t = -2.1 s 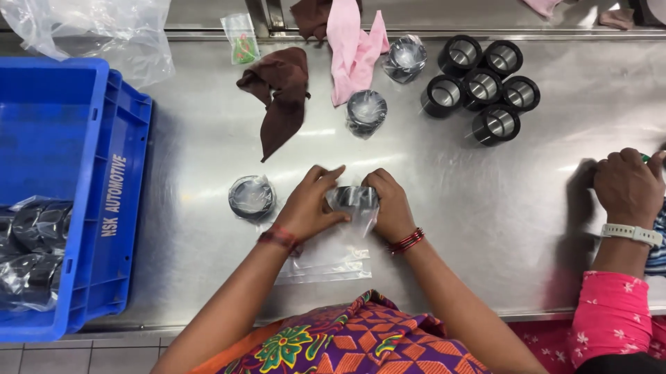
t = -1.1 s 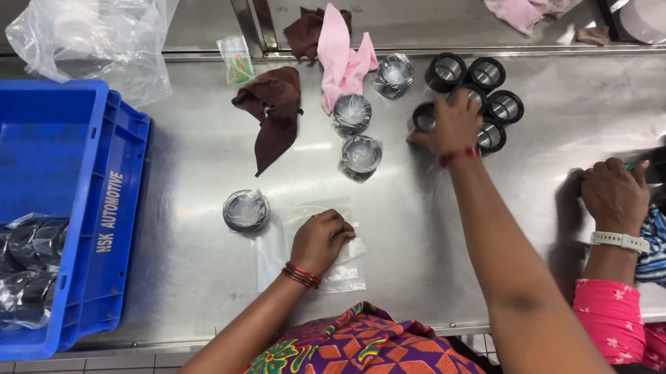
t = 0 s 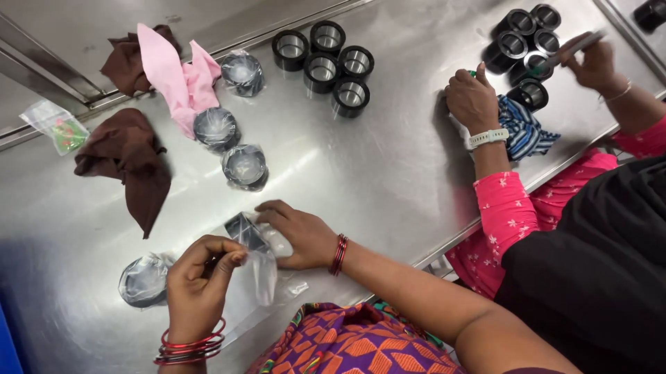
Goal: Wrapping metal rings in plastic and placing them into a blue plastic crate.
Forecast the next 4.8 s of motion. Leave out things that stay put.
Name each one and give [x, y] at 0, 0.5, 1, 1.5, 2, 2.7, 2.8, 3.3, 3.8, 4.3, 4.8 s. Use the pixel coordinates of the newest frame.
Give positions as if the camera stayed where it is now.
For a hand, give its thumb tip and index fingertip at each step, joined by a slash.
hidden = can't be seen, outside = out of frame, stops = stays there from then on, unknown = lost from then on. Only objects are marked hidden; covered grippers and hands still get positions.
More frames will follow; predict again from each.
black metal ring: [246, 233] [265, 239] [258, 234] [286, 186] [253, 190] stops
black metal ring: [351, 97] [351, 97] [351, 97] [351, 97] [335, 116] [296, 242] [290, 250] [273, 269] [232, 286] [240, 271] [241, 281]
small clear plastic bag: [260, 265] [265, 250] hidden hidden hidden hidden hidden hidden hidden hidden hidden
small clear plastic bag: hidden hidden hidden hidden hidden [246, 284] [244, 285] [236, 288] [240, 283] [251, 268] hidden
left hand: [242, 256]/[242, 253] [252, 251]/[245, 236] [249, 240]/[256, 220] [267, 274]/[265, 267] [271, 271]/[263, 261] [264, 285]/[258, 281] [259, 285]/[255, 282] [252, 280]/[249, 277] [210, 286]/[206, 285] [248, 273]/[238, 256] [253, 285]/[239, 267]
right hand: [273, 263]/[259, 230] [270, 233]/[266, 222] [262, 264]/[260, 225] [310, 201]/[302, 174] [319, 131]/[345, 92] [313, 263]/[294, 203] [309, 272]/[288, 209] [269, 276]/[278, 230] [258, 306]/[236, 256] [256, 268]/[258, 249] [259, 273]/[258, 260]

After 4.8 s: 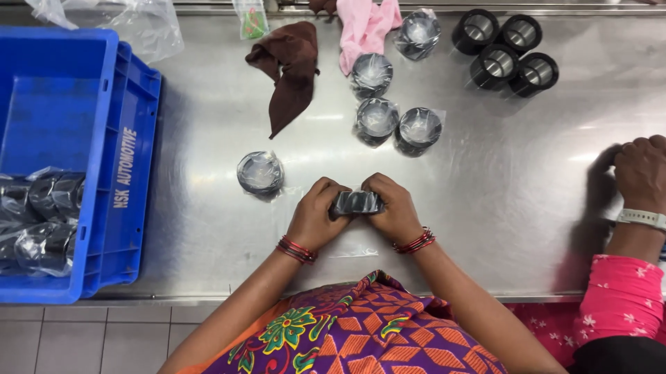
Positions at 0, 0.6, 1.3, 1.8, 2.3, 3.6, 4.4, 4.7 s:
plastic-wrapped metal ring: [260, 173] [260, 173] [260, 173] [260, 173] [260, 173] [260, 173] [260, 173] [289, 173]
black metal ring: [357, 203] [367, 164] [336, 155] stops
black metal ring: [494, 66] [494, 66] [481, 70] [442, 174] [403, 206] [374, 214] [361, 186] [354, 144]
small clear plastic bag: hidden hidden [325, 212] [325, 212] [329, 217] [379, 229] hidden hidden
left hand: [350, 214]/[347, 192] [359, 237]/[360, 228] [359, 236]/[360, 229] [363, 234]/[361, 223] [359, 233]/[358, 226] [361, 214]/[363, 207] [340, 218]/[320, 174] [298, 201]/[280, 155]
right hand: [361, 206]/[367, 195] [383, 185]/[380, 163] [462, 98]/[494, 49] [426, 190]/[457, 154] [407, 236]/[405, 178] [362, 225]/[366, 196] [363, 190]/[364, 167] [372, 168]/[360, 148]

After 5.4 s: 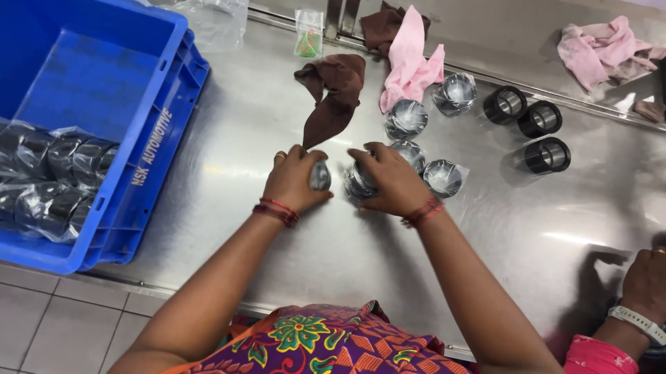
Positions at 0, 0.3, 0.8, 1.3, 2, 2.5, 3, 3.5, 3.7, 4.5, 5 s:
plastic-wrapped metal ring: [409, 157] [409, 157] [378, 174] [346, 193] [171, 122] [149, 144] [98, 123] [85, 153] stops
plastic-wrapped metal ring: [315, 175] [323, 160] [394, 155] [329, 183] [156, 121] [134, 144] hidden hidden hidden [81, 184] [81, 184]
plastic-wrapped metal ring: [406, 118] [406, 118] [406, 118] [406, 118] [406, 118] [406, 118] [406, 118] [406, 118] [422, 146] [396, 224] [250, 171]
plastic-wrapped metal ring: [455, 92] [455, 92] [455, 92] [455, 92] [455, 92] [455, 92] [455, 92] [455, 92] [463, 112] [409, 259] [224, 196]
black metal ring: [442, 178] [442, 178] [442, 178] [442, 178] [442, 178] [442, 178] [442, 178] [490, 115] [468, 103] [435, 251] [256, 184]
black metal ring: [358, 186] [364, 207] [401, 267] [375, 200] [198, 121] [165, 144] [113, 125] [109, 157] [109, 157] [109, 157] hidden
black metal ring: [363, 175] [375, 199] [414, 261] [397, 196] [188, 130] [160, 144] [130, 128] [137, 161] [137, 161] [137, 161] hidden
left hand: [330, 198]/[324, 158] [341, 182]/[332, 138] [417, 166]/[423, 157] [345, 209]/[342, 175] [180, 70]/[204, 85] [186, 116]/[173, 116] [140, 113]/[131, 104] [377, 130]/[375, 114] [420, 167]/[423, 129] [400, 249]/[389, 203] [258, 202]/[269, 145]
right hand: [361, 204]/[351, 150] [367, 219]/[358, 190] [398, 279]/[418, 229] [374, 215]/[394, 183] [233, 87]/[228, 90] [191, 92]/[214, 102] [367, 130]/[403, 115] [451, 120]/[486, 101] [442, 122]/[469, 87] [428, 241]/[426, 201] [258, 202]/[261, 142]

